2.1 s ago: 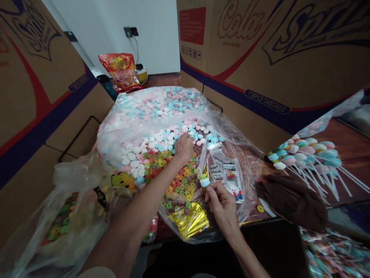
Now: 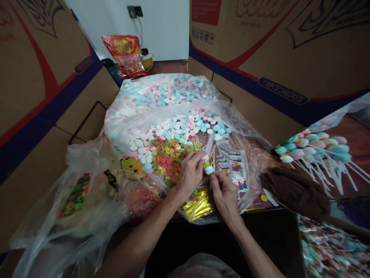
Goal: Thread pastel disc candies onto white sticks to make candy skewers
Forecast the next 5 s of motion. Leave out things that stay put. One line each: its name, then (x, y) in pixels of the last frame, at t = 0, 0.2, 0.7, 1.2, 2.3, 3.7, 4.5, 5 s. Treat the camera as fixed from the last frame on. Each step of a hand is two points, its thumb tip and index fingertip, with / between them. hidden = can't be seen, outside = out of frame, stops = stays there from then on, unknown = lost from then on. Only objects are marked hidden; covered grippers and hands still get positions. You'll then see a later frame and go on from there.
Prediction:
pink disc candy: (205, 158) (206, 159) (212, 165) (210, 165) (211, 163) (208, 163) stops
yellow-green candy ring: hidden hidden hidden hidden hidden (203, 152) (203, 159) (205, 159)
left hand: (202, 159)/(208, 154) (203, 161)/(210, 156) (211, 167)/(217, 164) (194, 141)/(199, 135) (196, 143)/(199, 143) (206, 152)/(204, 150) (206, 151)/(204, 153) (210, 155)/(207, 154)

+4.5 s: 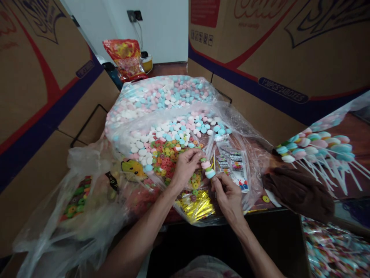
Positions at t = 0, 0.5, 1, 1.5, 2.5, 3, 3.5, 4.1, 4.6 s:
white stick with candies: (212, 176) (213, 177) (214, 177) (213, 177) (242, 187) (242, 186) (241, 186) (236, 187) (236, 187)
pink disc candy: (206, 164) (208, 165) (212, 170) (212, 169) (241, 175) (240, 174) (238, 173) (233, 175) (232, 175)
yellow-green candy ring: (203, 160) (206, 160) hidden hidden (240, 171) (240, 168) (237, 168) (232, 169) (231, 169)
left hand: (206, 152)/(204, 154) (211, 156)/(207, 155) (216, 161)/(210, 160) (218, 160)/(209, 161) (215, 165)/(220, 160) (213, 165)/(217, 165) (215, 163)/(218, 164) (196, 146)/(201, 146) (189, 144)/(194, 144)
right hand: (214, 178)/(213, 186) (215, 177)/(214, 187) (216, 177)/(216, 188) (215, 178)/(213, 182) (244, 191)/(238, 195) (244, 190)/(238, 194) (243, 189)/(237, 194) (238, 191)/(234, 192) (237, 191)/(233, 191)

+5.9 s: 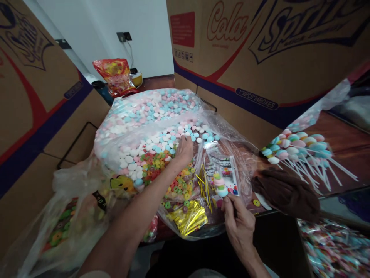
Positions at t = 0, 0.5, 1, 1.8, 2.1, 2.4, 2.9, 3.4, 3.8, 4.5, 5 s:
white stick with candies: (224, 195) (222, 193) (218, 193) (217, 193) (218, 193) (219, 192) (216, 187) (298, 158) (297, 145) hidden hidden
pink disc candy: (219, 182) (217, 181) (214, 181) (213, 181) (213, 181) (215, 182) (214, 179) (294, 147) hidden hidden hidden
blue and white disc candy: hidden (205, 165) (207, 168) (209, 172) (210, 174) (213, 176) (212, 175) (290, 137) hidden hidden hidden
printed clear wrapper packet: (222, 174) (222, 174) (222, 174) (222, 174) (222, 174) (222, 174) (222, 174) (222, 174) (222, 174) (222, 174) (221, 165)
left hand: (188, 148)/(192, 143) (205, 167)/(207, 161) (206, 172)/(208, 164) (204, 175)/(212, 168) (204, 178)/(215, 171) (207, 178)/(214, 172) (210, 177)/(214, 172) (206, 171)/(205, 166) (206, 172)/(207, 168) (194, 165)/(197, 162) (197, 168)/(200, 165)
right hand: (226, 200)/(223, 199) (224, 197)/(221, 203) (222, 196)/(219, 203) (220, 196)/(219, 204) (221, 196)/(220, 205) (222, 194)/(219, 203) (221, 189)/(218, 199) (305, 168)/(292, 170) (304, 144)/(306, 144) (216, 187)/(213, 186) (216, 176)/(214, 172)

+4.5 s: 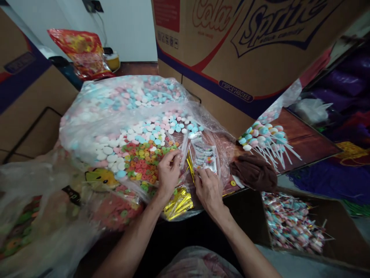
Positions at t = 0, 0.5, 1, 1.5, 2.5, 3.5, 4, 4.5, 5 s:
white stick: hidden hidden hidden hidden (201, 174) (191, 172) (203, 171) (205, 173) (192, 173)
blue and white disc candy: hidden hidden hidden hidden hidden (182, 131) (193, 150) (192, 163) (180, 156)
left hand: (179, 154)/(182, 151) (182, 157)/(185, 154) (182, 158)/(186, 155) (182, 160)/(187, 156) (176, 132)/(181, 130) (184, 132)/(187, 133) (193, 146)/(191, 148) (197, 163)/(195, 164) (184, 156)/(182, 152)
right hand: (199, 174)/(197, 173) (199, 164)/(197, 160) (205, 159)/(203, 158) (198, 153)/(198, 155) (196, 155)/(195, 156) (193, 159)/(192, 167) (199, 156)/(198, 161) (196, 159)/(198, 167) (190, 173)/(185, 174)

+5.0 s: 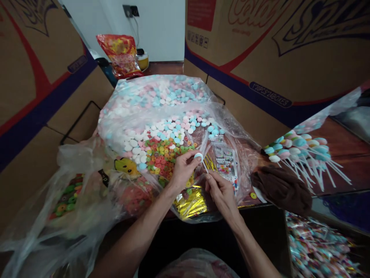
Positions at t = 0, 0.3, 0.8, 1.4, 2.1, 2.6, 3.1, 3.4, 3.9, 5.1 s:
white stick: (209, 176) (207, 177) (205, 177) (203, 179) (206, 176) (205, 177) (204, 176) stops
blue and white disc candy: (199, 157) (195, 156) (196, 158) (197, 166) (204, 168) (203, 168) (201, 169) stops
left hand: (203, 157)/(201, 153) (199, 156)/(196, 153) (200, 159)/(198, 155) (200, 167)/(202, 165) (187, 161)/(193, 156) (185, 163)/(189, 165) (190, 156)/(187, 157) (192, 154)/(187, 156) (191, 157)/(187, 157) (195, 156)/(193, 153)
right hand: (207, 175)/(201, 175) (207, 179)/(200, 171) (206, 179)/(200, 173) (202, 176)/(204, 188) (205, 172)/(207, 184) (205, 174)/(206, 185) (204, 175)/(204, 186) (201, 177)/(200, 185) (201, 177)/(199, 185) (202, 175)/(202, 186)

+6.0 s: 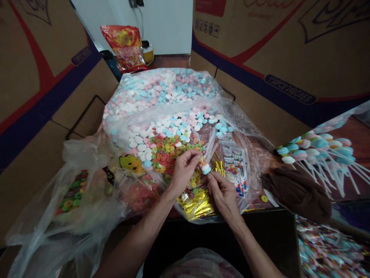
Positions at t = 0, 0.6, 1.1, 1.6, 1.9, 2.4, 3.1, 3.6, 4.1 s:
white stick: (209, 175) (211, 175) (210, 175) (216, 173) stops
blue and white disc candy: (206, 169) (208, 169) (206, 167) (215, 169) (212, 168) stops
orange candy ring: (202, 160) (207, 164) (205, 161) (209, 162) stops
left hand: (203, 154)/(202, 156) (205, 162)/(208, 163) (204, 160)/(207, 159) (209, 165)/(216, 161) (187, 139)/(192, 138) (186, 137)/(188, 137) (185, 138)/(187, 141) (186, 138)/(194, 136) (198, 141)/(202, 135)

